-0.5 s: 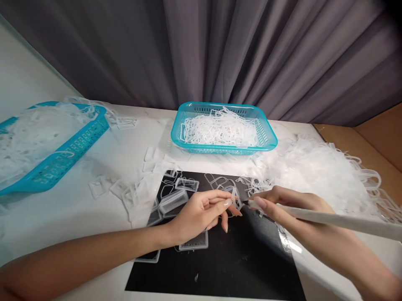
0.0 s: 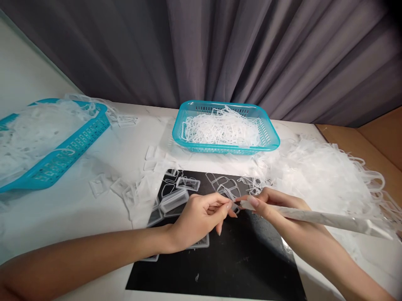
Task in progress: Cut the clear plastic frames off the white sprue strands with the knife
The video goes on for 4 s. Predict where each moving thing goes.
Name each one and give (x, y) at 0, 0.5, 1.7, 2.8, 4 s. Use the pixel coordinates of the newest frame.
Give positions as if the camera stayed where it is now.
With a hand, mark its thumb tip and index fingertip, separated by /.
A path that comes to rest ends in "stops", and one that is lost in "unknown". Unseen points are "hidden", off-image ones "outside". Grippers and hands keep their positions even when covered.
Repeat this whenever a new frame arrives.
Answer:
craft knife with white wrapped handle: (311, 217) (314, 216) (356, 198) (356, 234) (314, 213)
small clear plastic frame piece with strands: (234, 207) (234, 206) (241, 203) (222, 182) (232, 201)
left hand: (232, 205)/(235, 213) (231, 206)/(235, 214) (230, 211)/(235, 218) (217, 167)/(221, 171) (232, 200)/(236, 210)
right hand: (251, 198)/(258, 219) (252, 195)/(259, 218) (293, 183)/(314, 200) (286, 225)/(293, 236) (255, 192)/(267, 215)

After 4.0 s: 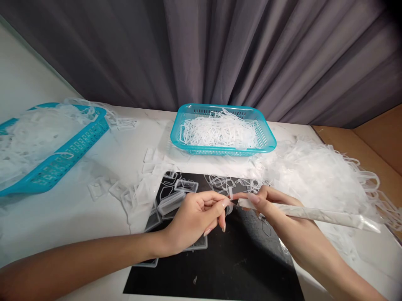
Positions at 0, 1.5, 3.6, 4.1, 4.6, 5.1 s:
craft knife with white wrapped handle: (308, 214) (326, 189) hidden hidden (333, 260) (345, 275)
small clear plastic frame piece with strands: (229, 203) (236, 194) hidden hidden hidden hidden
sheet of joined clear plastic frames: (171, 202) (171, 202) (184, 223) outside outside (233, 275)
left hand: (229, 202)/(233, 212) (221, 186)/(225, 191) (197, 221)/(192, 218) unknown
right hand: (251, 194)/(263, 217) (268, 193)/(291, 207) unknown

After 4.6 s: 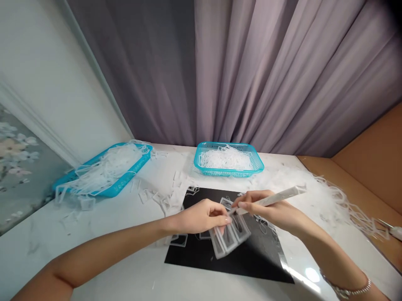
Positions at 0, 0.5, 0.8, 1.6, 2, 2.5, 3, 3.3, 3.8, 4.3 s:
craft knife with white wrapped handle: (270, 200) (284, 215) (281, 214) (278, 214) (281, 218) (282, 228) (318, 211) (325, 212) (297, 207) (300, 201)
sheet of joined clear plastic frames: (229, 234) (236, 225) (240, 226) (238, 223) (237, 224) (239, 225) (233, 209) (234, 208) (244, 219) (243, 212)
left hand: (233, 220)/(229, 230) (241, 213)/(241, 225) (241, 214)/(245, 229) (239, 213)/(242, 231) (239, 214)/(240, 232) (241, 217)/(239, 233) (234, 197)/(234, 210) (233, 196)/(232, 208) (244, 211)/(245, 199) (245, 205)/(247, 218)
right hand: (241, 202)/(253, 217) (255, 204)/(261, 221) (255, 203)/(259, 217) (253, 203)/(257, 216) (251, 205)/(258, 220) (247, 210)/(256, 226) (281, 206)/(293, 221) (296, 210)/(312, 224) (266, 201)/(276, 215) (276, 197)/(284, 208)

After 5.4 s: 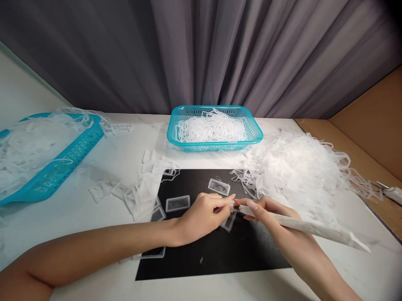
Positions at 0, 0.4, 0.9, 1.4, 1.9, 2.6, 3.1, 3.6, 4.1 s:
craft knife with white wrapped handle: (300, 226) (300, 243) (300, 256) (337, 229) (321, 225) (300, 216) (301, 217) (300, 255) (299, 241)
sheet of joined clear plastic frames: (228, 219) (229, 217) (229, 215) (225, 203) (229, 200) (235, 203) (232, 201) stops
left hand: (230, 204)/(237, 200) (231, 205)/(239, 195) (233, 200)/(236, 220) (225, 185)/(216, 208) (232, 197)/(239, 186) (234, 205)/(237, 180) (233, 207)/(236, 207) (231, 204)/(232, 217) (232, 205)/(231, 216)
right hand: (250, 201)/(258, 225) (244, 204)/(254, 228) (249, 207)/(249, 221) (278, 193)/(279, 202) (263, 202)/(266, 221) (255, 200)/(262, 223) (253, 198)/(264, 220) (243, 209)/(249, 228) (249, 202)/(249, 216)

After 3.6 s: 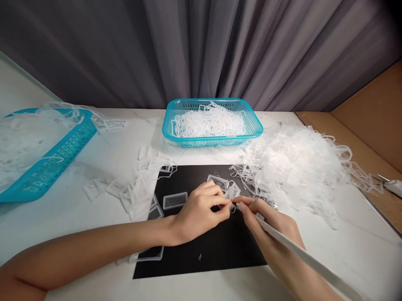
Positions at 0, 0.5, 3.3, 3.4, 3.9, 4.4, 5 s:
craft knife with white wrapped handle: (300, 253) (299, 238) hidden (329, 218) (289, 206) (288, 206) (287, 219)
sheet of joined clear plastic frames: (231, 195) (233, 197) (236, 215) (236, 216) (236, 221) stops
left hand: (229, 201)/(230, 214) (230, 202)/(230, 214) (234, 208)/(235, 175) (234, 209)/(234, 172) (233, 217)/(236, 173) (234, 217)/(236, 173) (234, 222)/(233, 170)
right hand: (242, 206)/(248, 226) (248, 199)/(248, 213) unknown

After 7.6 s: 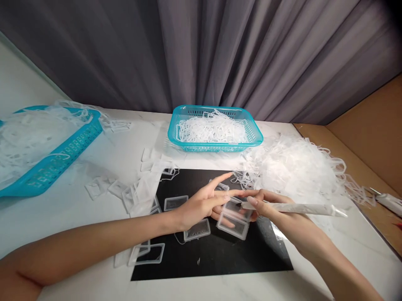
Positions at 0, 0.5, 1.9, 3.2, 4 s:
craft knife with white wrapped handle: (292, 208) (277, 265) (291, 203) (295, 249) (324, 212)
sheet of joined clear plastic frames: (235, 219) (237, 201) (246, 215) (238, 209) (239, 213)
left hand: (232, 197)/(233, 172) (226, 189)/(229, 173) (238, 208)/(240, 216) (234, 200)/(235, 209) (233, 200)/(235, 209)
right hand: (250, 197)/(254, 216) (242, 225)/(242, 239) (254, 194)/(260, 214) (248, 205)/(249, 217) (267, 194)/(270, 210)

